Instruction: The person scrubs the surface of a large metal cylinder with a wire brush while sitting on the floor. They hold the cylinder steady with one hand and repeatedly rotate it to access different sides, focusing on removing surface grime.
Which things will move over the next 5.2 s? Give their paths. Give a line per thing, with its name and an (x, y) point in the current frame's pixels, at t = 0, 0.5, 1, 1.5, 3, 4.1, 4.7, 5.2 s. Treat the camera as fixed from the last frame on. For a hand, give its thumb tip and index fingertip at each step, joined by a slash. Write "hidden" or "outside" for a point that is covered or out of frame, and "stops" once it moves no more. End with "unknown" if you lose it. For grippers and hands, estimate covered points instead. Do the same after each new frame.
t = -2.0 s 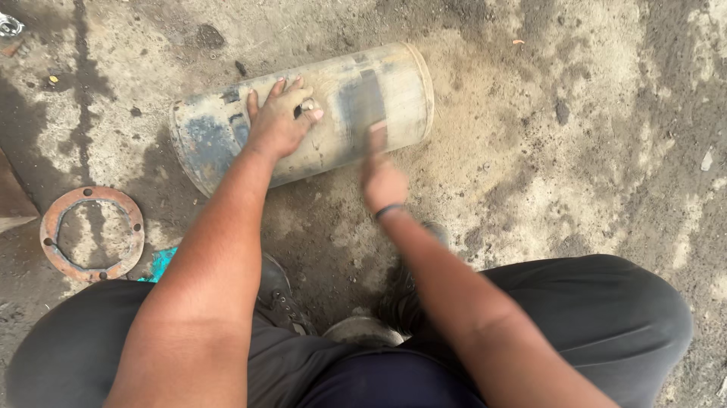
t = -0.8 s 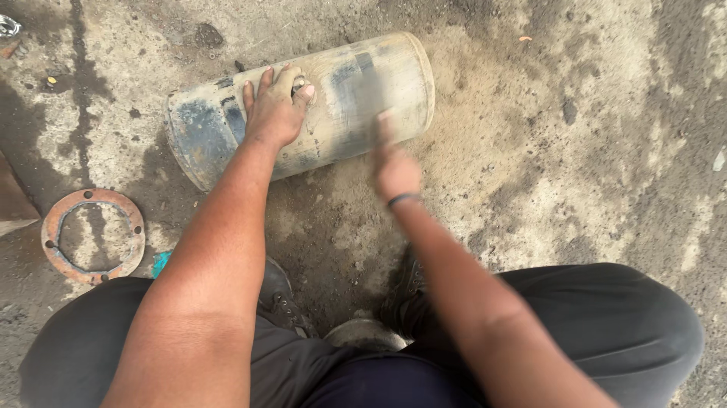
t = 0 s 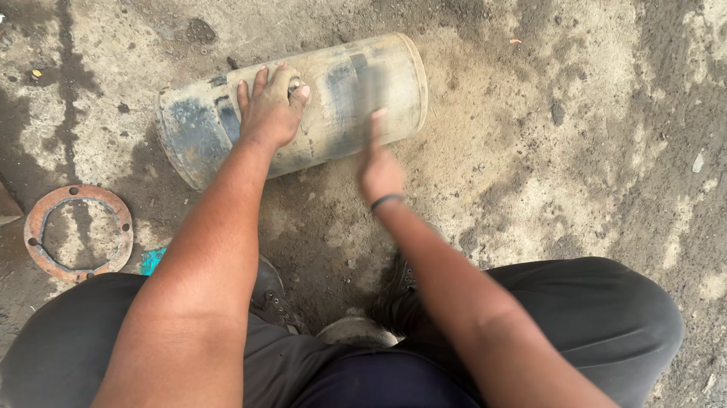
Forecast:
large dusty metal cylinder: (292, 110) (294, 111) (296, 110) (298, 109) (302, 114) stops
wire brush: (375, 109) (389, 100) (406, 96) (422, 88) (419, 106) (428, 105) (432, 98) (422, 96)
left hand: (305, 90)/(285, 68) (308, 93)/(285, 71) (313, 99)/(295, 72) (314, 104)/(301, 80) (319, 116)/(305, 88) (323, 117)/(309, 89) (325, 124)/(312, 93) (325, 125)/(312, 94)
right hand: (366, 142)/(383, 103) (379, 130)/(396, 91) (386, 117)/(416, 93) (399, 107)/(437, 86) (386, 118)/(433, 109) (402, 104)/(428, 104) (401, 94)/(454, 83) (397, 110)/(435, 92)

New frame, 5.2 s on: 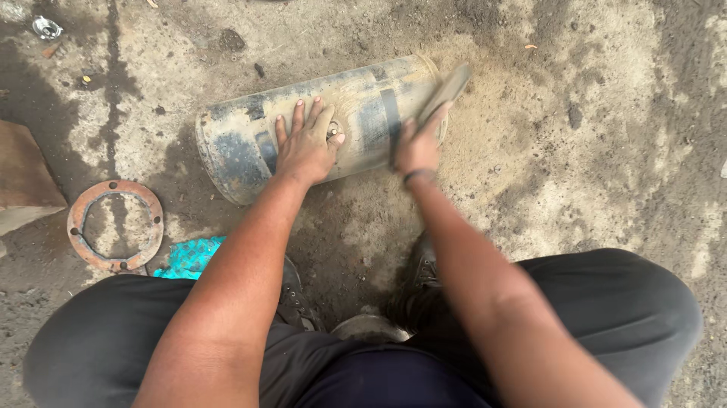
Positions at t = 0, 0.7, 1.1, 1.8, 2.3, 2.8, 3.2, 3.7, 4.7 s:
wire brush: (436, 108) (434, 99) (427, 100) (436, 96) (438, 94) (435, 93) (364, 174) (373, 155) (435, 88)
right hand: (411, 121)/(450, 103) (408, 114)/(445, 95) (404, 117)/(440, 98) (412, 103)/(453, 80) (419, 103)/(457, 79) (409, 111)/(446, 91) (359, 179)/(386, 148) (356, 174)/(388, 144) (418, 99)/(452, 77)

